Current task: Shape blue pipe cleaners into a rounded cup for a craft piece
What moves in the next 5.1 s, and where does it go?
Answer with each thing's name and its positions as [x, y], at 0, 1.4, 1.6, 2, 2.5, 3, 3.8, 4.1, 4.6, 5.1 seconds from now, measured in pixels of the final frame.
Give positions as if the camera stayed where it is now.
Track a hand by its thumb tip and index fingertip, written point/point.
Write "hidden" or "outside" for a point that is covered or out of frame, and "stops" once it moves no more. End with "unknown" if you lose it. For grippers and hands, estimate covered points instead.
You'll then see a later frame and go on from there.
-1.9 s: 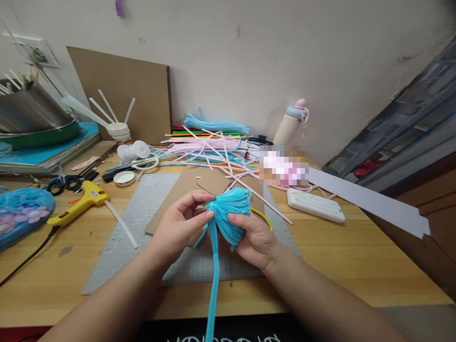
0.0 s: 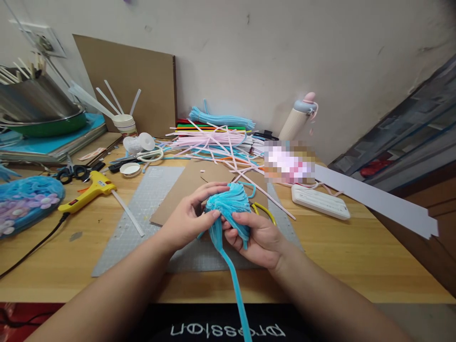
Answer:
blue pipe cleaner cup with long tail: [228, 210] [226, 205] [233, 196] [230, 193] [224, 191] [221, 189] [222, 188] [221, 189] [217, 188] [215, 187]
left hand: [223, 212]/[231, 191] [218, 197]/[217, 184] [217, 196]/[225, 202] [224, 206]/[226, 200] [223, 202]/[221, 191] [224, 204]/[221, 204] [223, 202]/[224, 213] [224, 204]/[224, 215] [226, 208]/[224, 211] [227, 207]/[228, 214]
right hand: [230, 217]/[224, 212] [228, 212]/[223, 200] [236, 205]/[230, 198] [236, 204]/[233, 196] [225, 211]/[227, 197] [226, 208]/[222, 205] [228, 206]/[226, 213] [227, 206]/[227, 215] [225, 209]/[226, 217] [227, 207]/[228, 210]

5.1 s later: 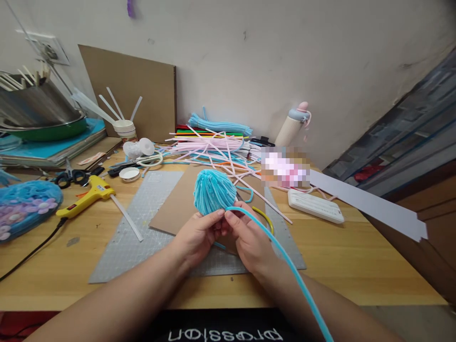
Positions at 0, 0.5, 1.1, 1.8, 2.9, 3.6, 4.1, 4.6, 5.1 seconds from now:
blue pipe cleaner cup with long tail: [214, 192] [217, 193] [219, 193] [215, 191] [214, 211] [221, 236] [224, 237] [222, 237] [220, 239]
left hand: [227, 211]/[227, 218] [223, 207]/[221, 219] [220, 206]/[217, 215] [226, 209]/[218, 224] [200, 190]/[192, 178] [225, 211]/[219, 212] [228, 225]/[228, 229] [224, 221]/[223, 226] [224, 220]/[224, 222]
right hand: [227, 211]/[227, 214] [227, 208]/[225, 218] [227, 208]/[230, 221] [225, 208]/[227, 223] [235, 206]/[233, 217] [229, 213]/[226, 217] [231, 216]/[226, 219] [231, 221]/[226, 223] [230, 226]/[225, 227]

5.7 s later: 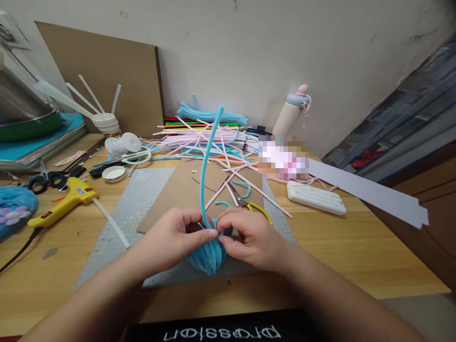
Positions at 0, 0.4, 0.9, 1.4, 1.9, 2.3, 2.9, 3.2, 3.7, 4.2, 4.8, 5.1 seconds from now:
blue pipe cleaner cup with long tail: [208, 253] [206, 256] [207, 250] [211, 251] [212, 250] [212, 244] [221, 235] [225, 237] [213, 238] [214, 243] [220, 253] [219, 246]
left hand: [220, 234]/[216, 238] [224, 239]/[212, 248] [226, 232]/[211, 241] [222, 234]/[214, 242] [220, 243]/[215, 241] [221, 232]/[218, 222] [215, 221]/[221, 223] [218, 227]/[226, 229] [218, 214]/[217, 212] [219, 222]/[212, 227] [239, 222]/[229, 223] [228, 218]/[225, 222]
right hand: [222, 239]/[218, 240] [223, 243]/[222, 249] [224, 242]/[219, 249] [223, 237]/[220, 238] [221, 244]/[221, 244] [219, 237]/[220, 234] [224, 218]/[225, 214] [223, 215]/[224, 220] [219, 222]/[223, 207] [223, 224]/[228, 207] [232, 212]/[227, 213] [231, 210]/[226, 211]

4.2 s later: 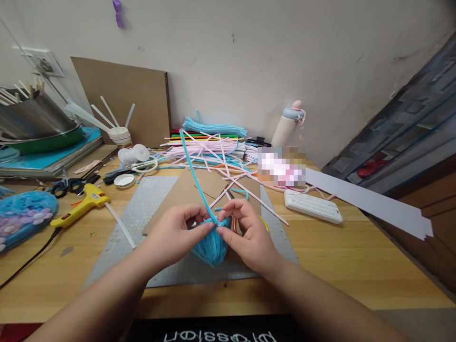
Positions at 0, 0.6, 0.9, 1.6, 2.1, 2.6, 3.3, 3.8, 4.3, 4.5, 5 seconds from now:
blue pipe cleaner cup with long tail: [211, 243] [216, 253] [215, 246] [220, 249] [220, 244] [223, 245] [220, 247] [222, 246] [224, 243] [224, 242] [220, 242]
left hand: [216, 225]/[210, 230] [233, 225]/[226, 227] [224, 221]/[222, 225] [222, 225]/[219, 226] [219, 224]/[215, 226] [221, 232]/[220, 230] [216, 224]/[219, 225] [216, 221]/[216, 223] [218, 229]/[220, 233] [219, 228]/[219, 232] [215, 223]/[214, 228]
right hand: [219, 226]/[224, 211] [228, 216]/[224, 217] [227, 214]/[223, 215] [225, 214]/[228, 214] [224, 219]/[225, 218] [228, 213]/[230, 213] [225, 216]/[225, 215] [224, 220]/[224, 218] [228, 214]/[228, 215] [228, 216]/[227, 217] [224, 224]/[223, 223]

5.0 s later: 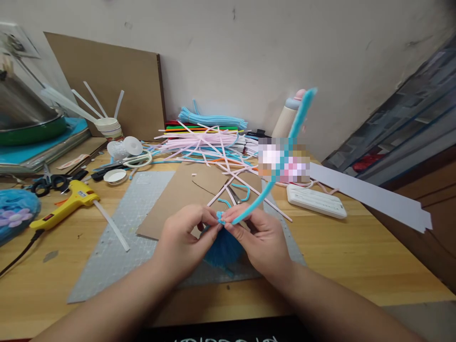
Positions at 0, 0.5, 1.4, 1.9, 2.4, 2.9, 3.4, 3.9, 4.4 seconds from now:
blue pipe cleaner cup with long tail: [223, 245] [226, 240] [221, 253] [224, 254] [229, 256] [228, 260] stops
left hand: [217, 223]/[216, 229] [219, 229]/[217, 237] [216, 221]/[211, 228] [219, 222]/[217, 226] [220, 220]/[225, 220] [220, 222]/[221, 223] [221, 223]/[217, 230] [222, 227]/[216, 231] [219, 228]/[214, 235]
right hand: [227, 225]/[226, 224] [235, 223]/[234, 224] [226, 224]/[223, 223] [229, 209]/[231, 213] [228, 213]/[226, 213] [226, 225]/[216, 222] [226, 225]/[218, 223] [227, 224]/[221, 229] [226, 224]/[222, 231]

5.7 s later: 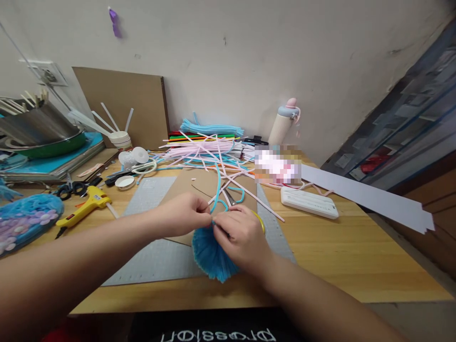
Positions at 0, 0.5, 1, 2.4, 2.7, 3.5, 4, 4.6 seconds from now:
blue pipe cleaner cup with long tail: [214, 253] [217, 251] [217, 252] [216, 250] [219, 248] [219, 249] [219, 251] [218, 237]
left hand: [209, 219]/[201, 226] [208, 223]/[210, 223] [211, 226]/[208, 225] [210, 218]/[209, 226] [214, 219]/[214, 222] [213, 217]/[218, 223] [211, 219]/[215, 219] [212, 218]/[208, 201]
right hand: [217, 224]/[215, 234] [218, 221]/[216, 230] [217, 222]/[212, 228] [217, 220]/[213, 221] [221, 217]/[216, 220] [222, 218]/[220, 227] [222, 218]/[218, 226] [220, 210]/[219, 209]

